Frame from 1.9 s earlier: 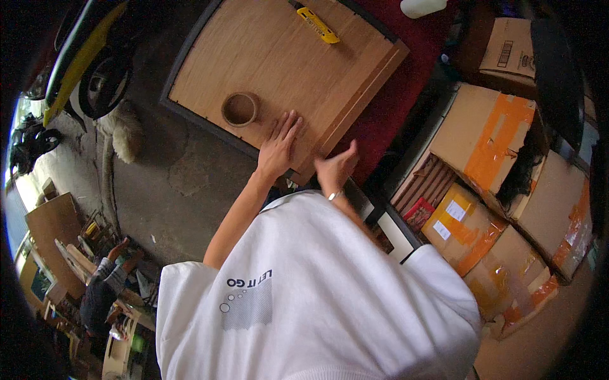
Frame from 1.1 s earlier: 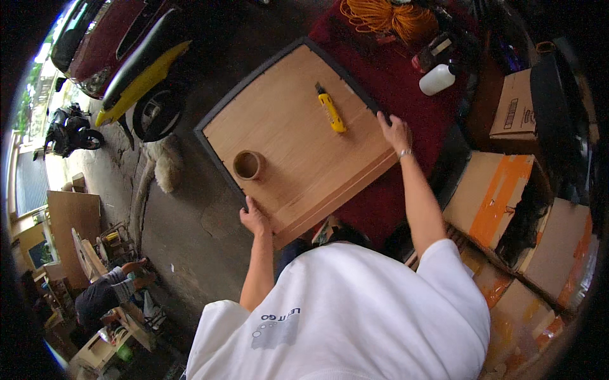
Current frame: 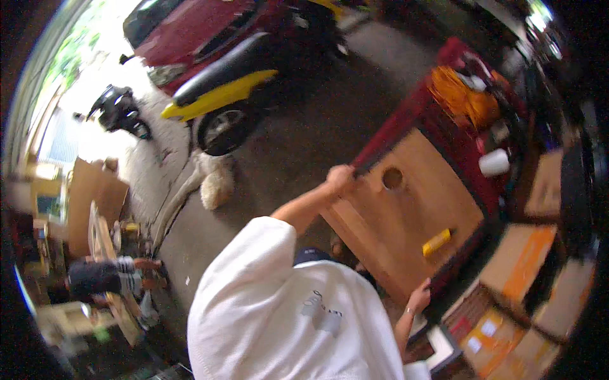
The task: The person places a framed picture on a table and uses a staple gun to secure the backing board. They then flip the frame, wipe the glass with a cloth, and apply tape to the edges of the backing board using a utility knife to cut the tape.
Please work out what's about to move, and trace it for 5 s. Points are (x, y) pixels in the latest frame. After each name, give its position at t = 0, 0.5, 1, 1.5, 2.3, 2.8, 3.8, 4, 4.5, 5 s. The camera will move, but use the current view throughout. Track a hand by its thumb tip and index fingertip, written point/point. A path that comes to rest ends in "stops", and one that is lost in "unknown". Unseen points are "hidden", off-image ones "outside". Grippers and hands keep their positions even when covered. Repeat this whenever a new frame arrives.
roll of brown tape: (392, 179) (388, 178) (381, 225) (401, 272) (406, 297) (404, 297) (360, 317) stops
yellow utility knife: (438, 241) (441, 224) (403, 178) stops
left hand: (357, 180)/(351, 178) (377, 182)/(388, 179) (384, 218)/(382, 213) (436, 234)/(434, 230) (484, 206)/(488, 192) (486, 207)/(487, 192) (482, 210)/(489, 204) (484, 202)/(488, 200) stops
right hand: (428, 276)/(422, 285) (424, 223)/(439, 225) (377, 242)/(385, 236) (394, 281)/(401, 280) (405, 302)/(401, 302) (403, 302)/(399, 302) (359, 317)/(353, 323) stops

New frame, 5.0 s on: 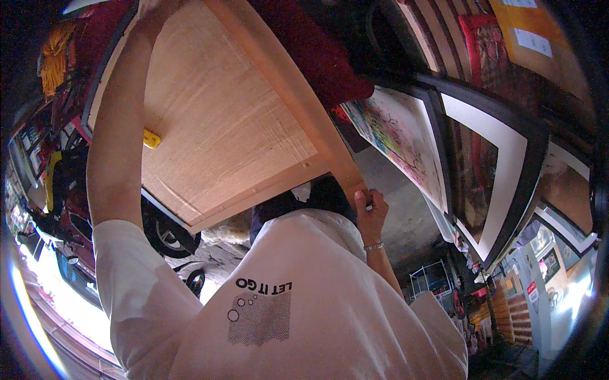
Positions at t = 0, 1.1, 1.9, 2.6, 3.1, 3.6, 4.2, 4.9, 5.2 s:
black picture frame with wooden backing: (212, 109) (212, 109) (192, 120) (192, 114) (190, 124) (187, 129) (191, 132) (189, 125) (189, 125)
roll of brown tape: (359, 196) (337, 183) (314, 187) (319, 190) (320, 185) (328, 183) hidden hidden (323, 195)
yellow utility knife: (150, 139) (150, 139) (150, 139) (150, 139) (150, 139) (150, 139) (150, 139) (297, 171) hidden
left hand: outside (339, 180)/(333, 158) (284, 169)/(288, 160) (290, 178)/(292, 170) (287, 176)/(288, 165) (297, 171)/(285, 162) (314, 168)/(294, 162) (325, 174)/(296, 166) (316, 181)/(283, 182)
right hand: (353, 194)/(363, 197) (362, 142)/(365, 138) (284, 103)/(301, 95) outside (236, 12)/(257, 0) (317, 170)/(337, 160) (143, 77)/(150, 49) (293, 180)/(277, 162) (328, 176)/(303, 170)

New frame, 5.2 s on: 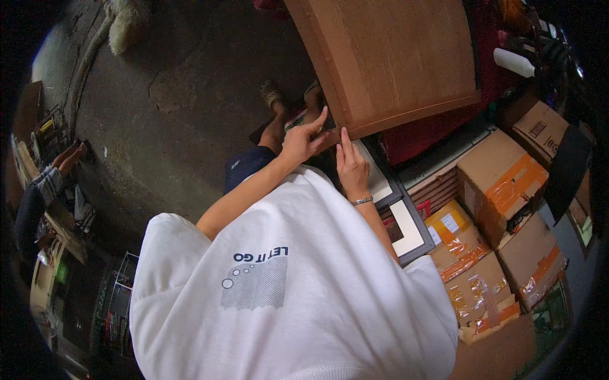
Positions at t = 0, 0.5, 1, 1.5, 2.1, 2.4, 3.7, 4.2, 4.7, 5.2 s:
roll of brown tape: (314, 143) (311, 144) (295, 146) (309, 139) (358, 35) (365, 34) stops
yellow utility knife: hidden hidden hidden hidden (466, 122) (476, 97) (456, 30) stops
left hand: (327, 135)/(327, 107) (323, 137)/(331, 115) (302, 147)/(322, 119) (319, 143)/(341, 126) (359, 72)/(381, 48) (379, 124)/(386, 106) (391, 104)/(390, 98) stops
right hand: (339, 146)/(345, 127) (341, 156)/(346, 136) (353, 146)/(361, 126) (350, 145)/(355, 124) (457, 117)/(463, 109) (470, 98)/(473, 89) (468, 107)/(468, 97) (458, 103)/(459, 101) (373, 127)/(371, 128) (358, 132)/(362, 124)

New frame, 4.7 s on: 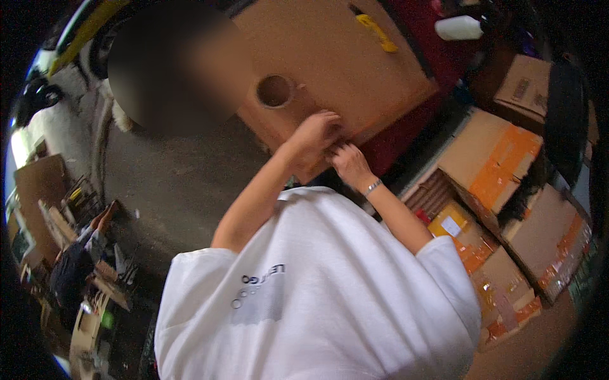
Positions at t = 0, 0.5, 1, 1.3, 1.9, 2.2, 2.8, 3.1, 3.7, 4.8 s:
left hand: (341, 135)/(341, 127) (345, 131)/(343, 125) (338, 134)/(337, 126) (342, 133)/(339, 120) (372, 113)/(375, 85) (382, 103)/(382, 78) (413, 81)/(420, 55) (415, 85)/(429, 55) (347, 126)/(371, 94) (310, 156)/(339, 126)
right hand: (333, 159)/(334, 159) (324, 166)/(326, 158) (412, 102)/(415, 96) (429, 89)/(429, 83) (425, 86)/(431, 85) (425, 86)/(432, 85) (421, 86)/(430, 85) (423, 86)/(431, 84) (425, 83)/(435, 84) (429, 83)/(436, 84)

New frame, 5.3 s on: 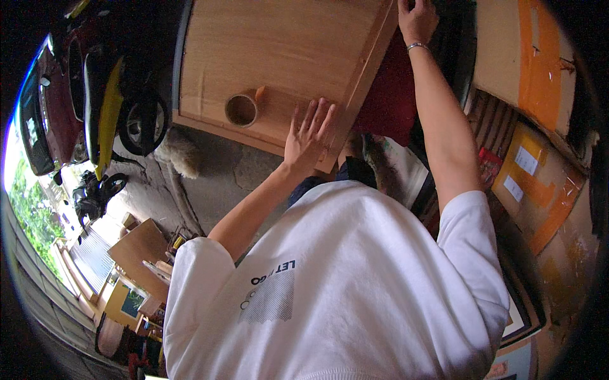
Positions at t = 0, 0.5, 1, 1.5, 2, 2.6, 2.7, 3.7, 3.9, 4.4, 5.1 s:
left hand: (326, 149)/(335, 108) (299, 162)/(281, 152) (319, 151)/(319, 146) (323, 151)/(321, 146) (333, 145)/(315, 142) (323, 148)/(320, 140) (324, 149)/(320, 140) (325, 146)/(318, 143) (329, 148)/(319, 141) (329, 146)/(319, 142) (307, 148)/(305, 144)
right hand: outside (373, 48)/(403, 35) (343, 124)/(351, 125) (341, 126)/(349, 129) (345, 127)/(358, 127) (334, 143)/(340, 142) (333, 146)/(340, 144) (336, 140)/(364, 129) (342, 126)/(375, 119) (336, 127)/(375, 114) outside

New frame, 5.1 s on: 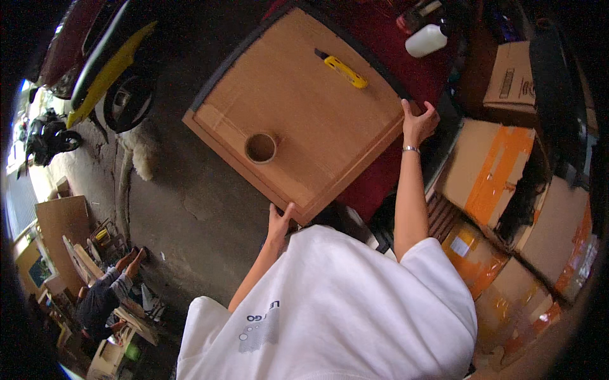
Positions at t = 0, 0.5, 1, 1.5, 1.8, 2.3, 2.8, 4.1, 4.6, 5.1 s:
black picture frame with wooden backing: (297, 114) (277, 117) (282, 127) (325, 121) (314, 115) stops
roll of brown tape: (261, 147) (261, 147) (261, 147) (261, 147) (261, 147) (264, 86) (265, 135) (325, 228) (321, 228) (315, 231)
yellow utility knife: (344, 70) (344, 70) (344, 70) (344, 70) (344, 70) (353, 150) (324, 108) stops
left hand: (288, 199)/(282, 195) (228, 182)/(232, 186) (208, 157)/(200, 161) (245, 99)/(237, 100) (240, 97)/(233, 98) (261, 102)/(271, 90) (258, 127)/(257, 113) (424, 102)/(416, 93) (422, 101)/(415, 89) (389, 75)/(387, 59)
right hand: (399, 99)/(423, 100) (369, 100)/(381, 107) (373, 171)/(373, 175) (370, 193)/(376, 197) (357, 197)/(369, 201) (343, 155)/(365, 157) (256, 157)/(272, 138) (327, 231)/(329, 232) stops

